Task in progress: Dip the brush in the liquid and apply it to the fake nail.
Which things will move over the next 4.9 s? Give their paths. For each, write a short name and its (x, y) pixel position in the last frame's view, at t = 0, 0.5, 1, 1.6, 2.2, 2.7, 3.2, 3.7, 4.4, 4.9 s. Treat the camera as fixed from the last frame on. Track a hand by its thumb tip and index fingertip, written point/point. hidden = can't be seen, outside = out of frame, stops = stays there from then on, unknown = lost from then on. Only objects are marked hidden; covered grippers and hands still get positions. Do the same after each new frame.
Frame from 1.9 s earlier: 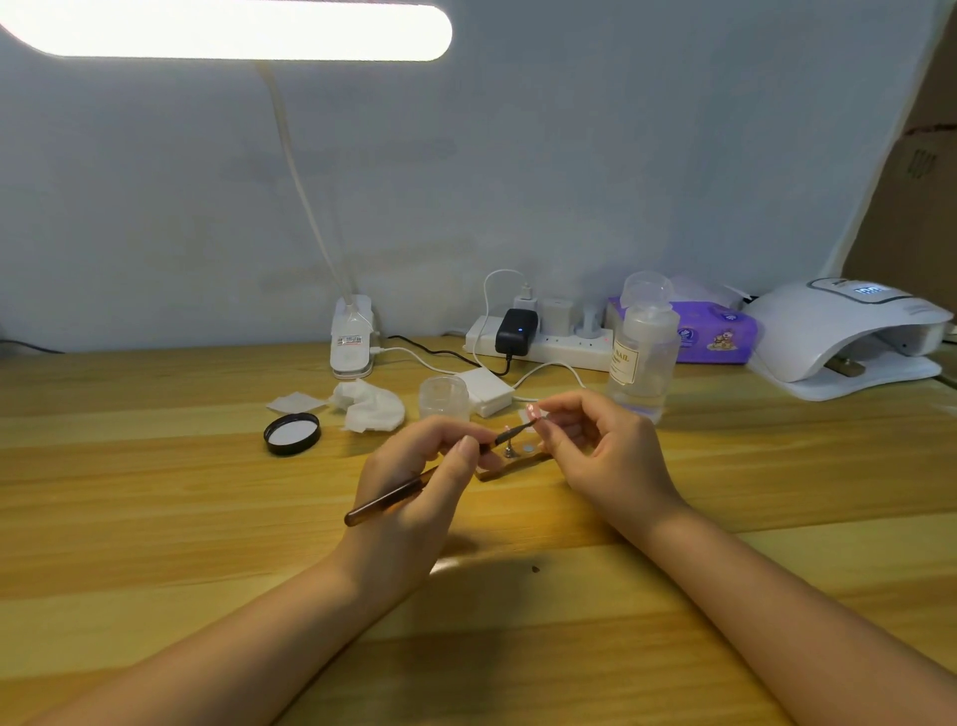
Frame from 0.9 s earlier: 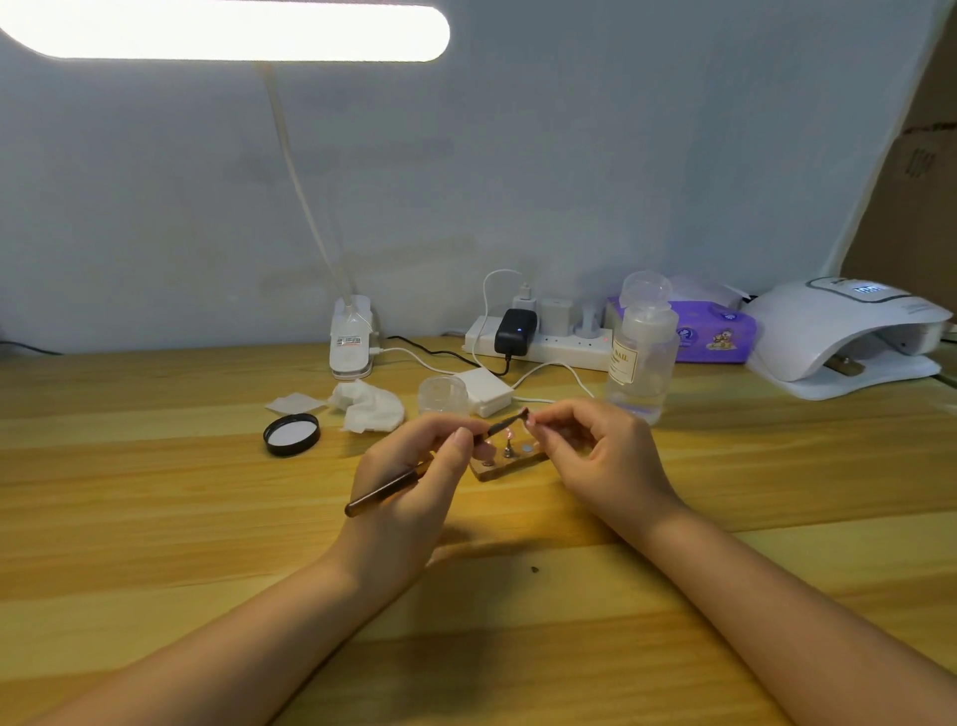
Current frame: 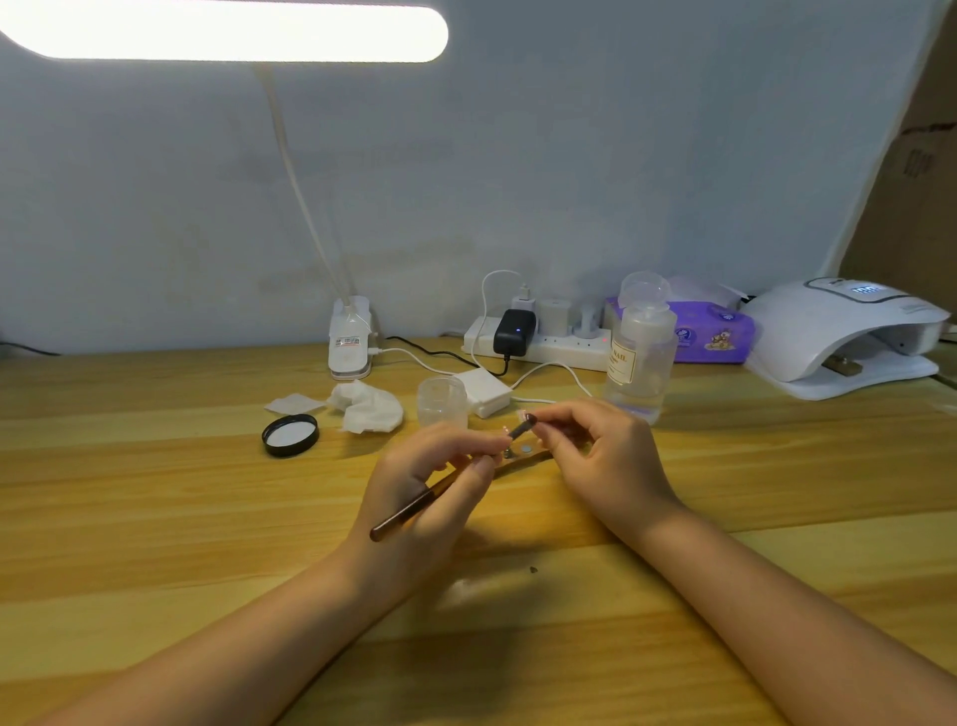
brown nail brush: (449, 481) (439, 480) (435, 462) (428, 457) (439, 476) (447, 459) (458, 463) (459, 469) (469, 476) (384, 408)
left hand: (497, 457)/(512, 443) (488, 453)/(505, 444) (468, 440)/(490, 425) (468, 429)/(485, 419) (478, 452)/(505, 443) (489, 450)/(476, 416) (497, 471)/(486, 427) (507, 476)/(496, 428) (512, 483)/(505, 432) (422, 390)/(436, 386)
right hand: (541, 426)/(528, 410) (538, 426)/(528, 413) (534, 432)/(524, 417) (528, 434)/(522, 421) (536, 430)/(527, 417) (526, 438)/(522, 430) (525, 442)/(526, 446) (526, 444)/(534, 451) (511, 456)/(505, 452) (521, 456)/(515, 450)

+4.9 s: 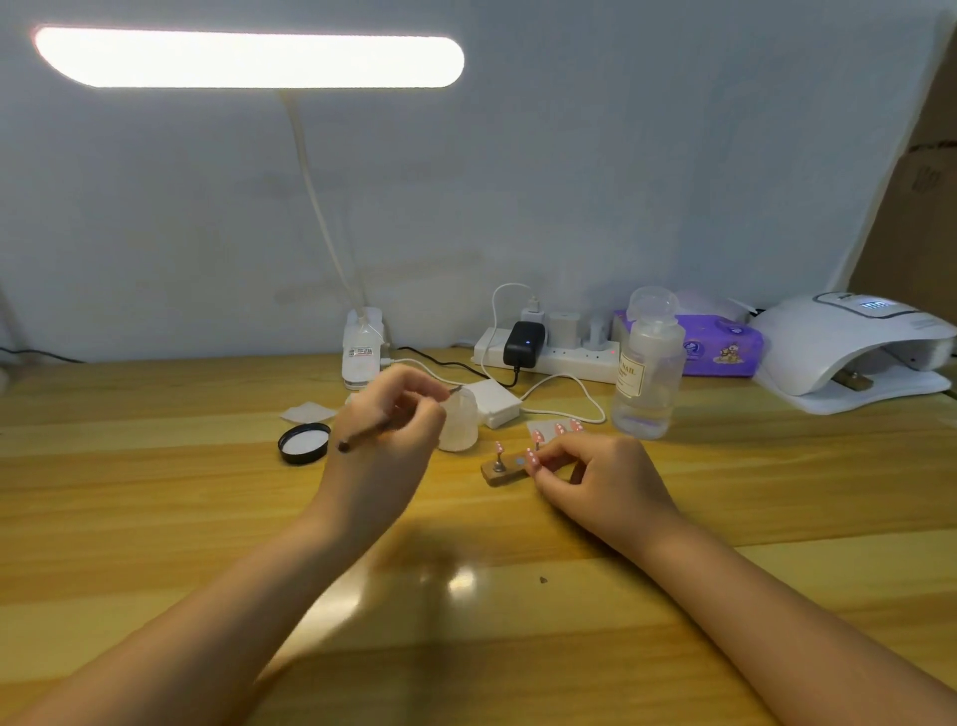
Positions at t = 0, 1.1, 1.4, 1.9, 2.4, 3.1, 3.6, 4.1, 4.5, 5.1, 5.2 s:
brown nail brush: (399, 419) (436, 357) (428, 361) (434, 366) (438, 368) (433, 361) (408, 396) (448, 481) (456, 485) stops
left hand: (436, 402)/(449, 398) (451, 371)/(449, 378) (443, 374)/(443, 383) (446, 376)/(447, 390) (449, 374)/(446, 393) (442, 357)/(441, 375) (447, 384)/(455, 377) (489, 461)/(499, 445) (496, 464)/(507, 449) (500, 464)/(510, 444) (505, 468)/(511, 457)

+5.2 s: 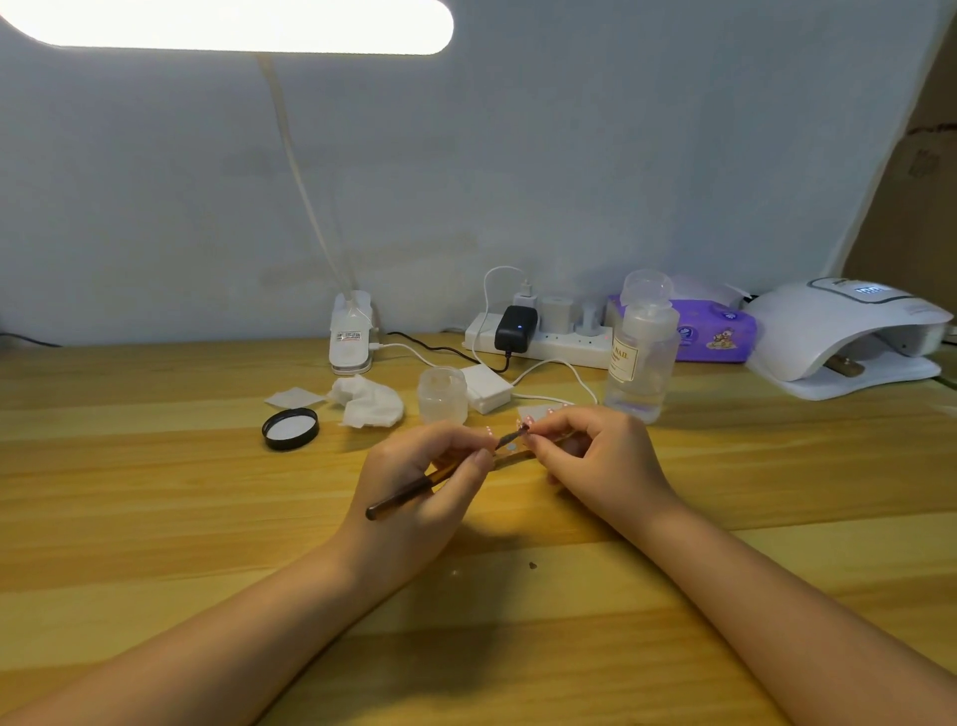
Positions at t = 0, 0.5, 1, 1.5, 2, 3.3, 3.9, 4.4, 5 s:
left hand: (494, 453)/(501, 441) (492, 451)/(499, 444) (499, 448)/(511, 440) (497, 458)/(506, 447) (484, 450)/(503, 439) (474, 442)/(490, 426) (489, 449)/(502, 431) (480, 441)/(494, 426) (465, 440)/(488, 433)

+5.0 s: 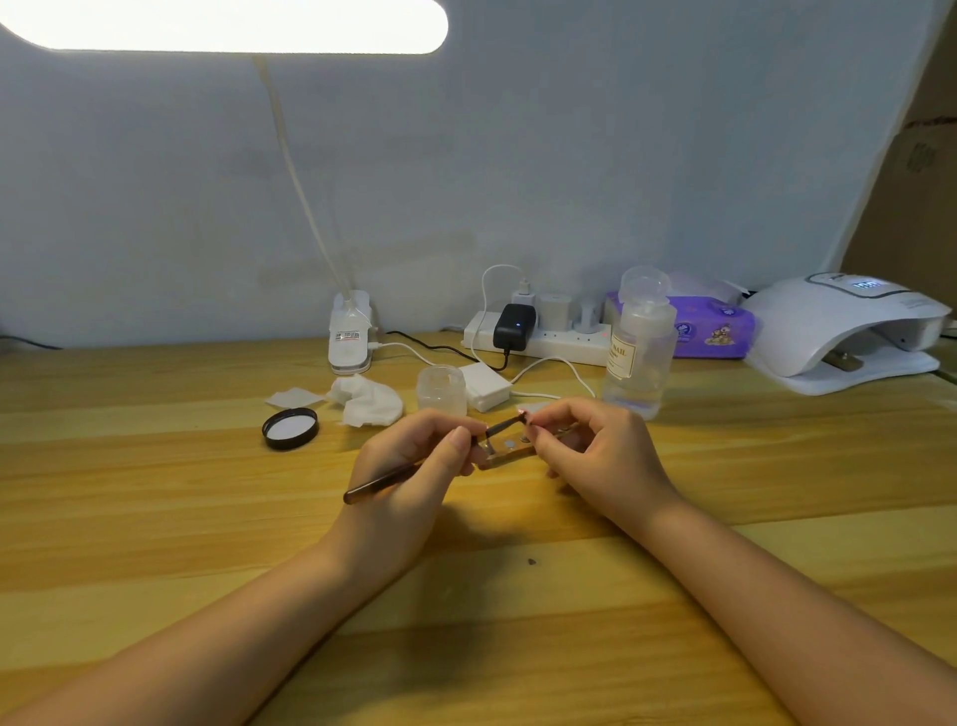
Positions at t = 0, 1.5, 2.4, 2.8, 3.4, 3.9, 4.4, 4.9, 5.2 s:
left hand: (463, 438)/(486, 431) (469, 442)/(492, 435) (464, 443)/(489, 440) (473, 441)/(492, 428) (470, 443)/(490, 434) (472, 446)/(495, 437) (465, 436)/(485, 421) (466, 436)/(486, 422) (482, 443)/(492, 421)

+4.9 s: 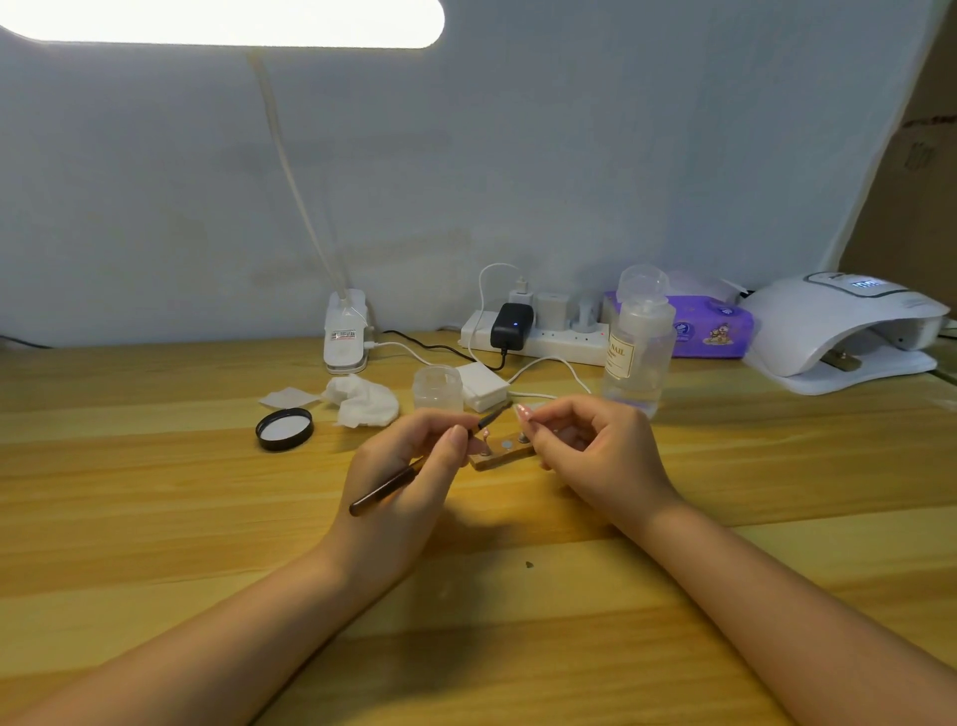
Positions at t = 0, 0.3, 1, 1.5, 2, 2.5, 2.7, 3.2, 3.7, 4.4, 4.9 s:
brown nail brush: (429, 460) (437, 465) (428, 471) (427, 468) (437, 477) (436, 474) (448, 472) (444, 475) (362, 366) (421, 330) (418, 342)
left hand: (462, 437)/(483, 422) (479, 444)/(489, 421) (467, 441)/(488, 427) (467, 436)/(486, 420) (475, 448)/(495, 437) (481, 441)/(503, 433) (483, 442)/(498, 414) (477, 441)/(498, 425) (410, 347)/(428, 350) (439, 321)/(434, 345) (433, 328)/(429, 346)

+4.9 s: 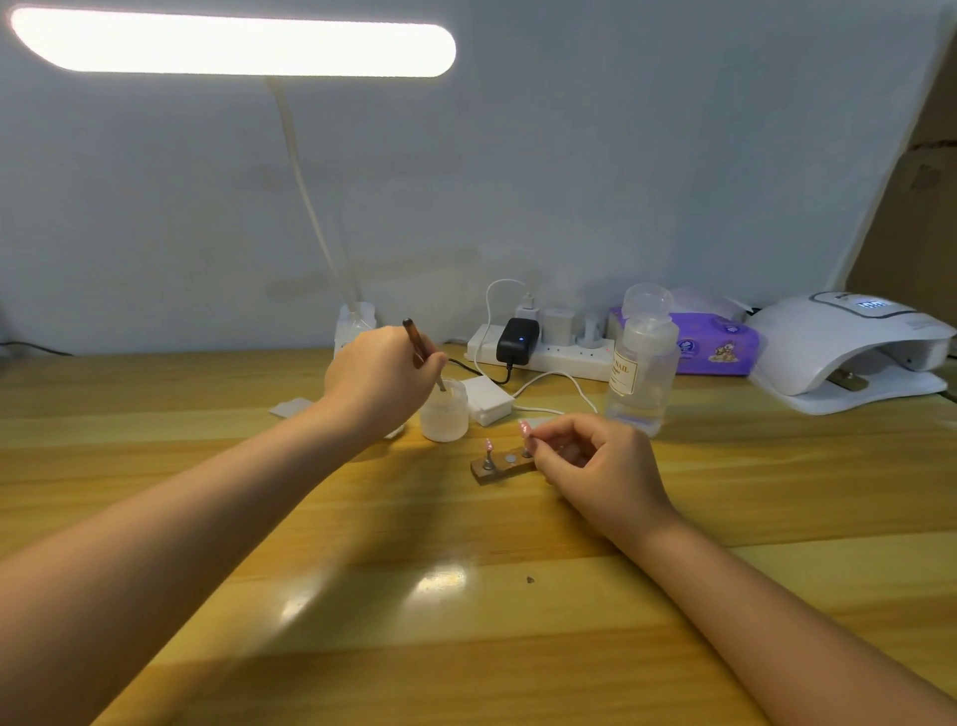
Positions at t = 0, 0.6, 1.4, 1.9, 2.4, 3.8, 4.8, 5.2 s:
brown nail brush: (425, 356) (418, 356) (452, 476) (442, 481) (443, 469) (447, 446) (462, 458) (469, 462)
pink fake nail on metal peg: (525, 431) (524, 431) (525, 433) (523, 433) (525, 431) (526, 437) (522, 452) (529, 451)
wooden nail display base: (525, 460) (525, 460) (525, 460) (525, 460) (525, 460) (525, 460) (513, 471) (503, 480)
left hand: (440, 343)/(436, 360) (431, 339)/(430, 358) (490, 455)/(494, 447) (483, 454)/(491, 448) (485, 447)/(489, 432) (492, 470)/(485, 413) (489, 487)/(498, 423) (497, 496)/(506, 429)
right hand: (530, 445)/(525, 435) (530, 445)/(523, 435) (528, 443)/(522, 433) (528, 443)/(523, 432) (529, 441)/(524, 433) (532, 433)/(535, 430) (514, 463)/(524, 476) (499, 471)/(495, 470)

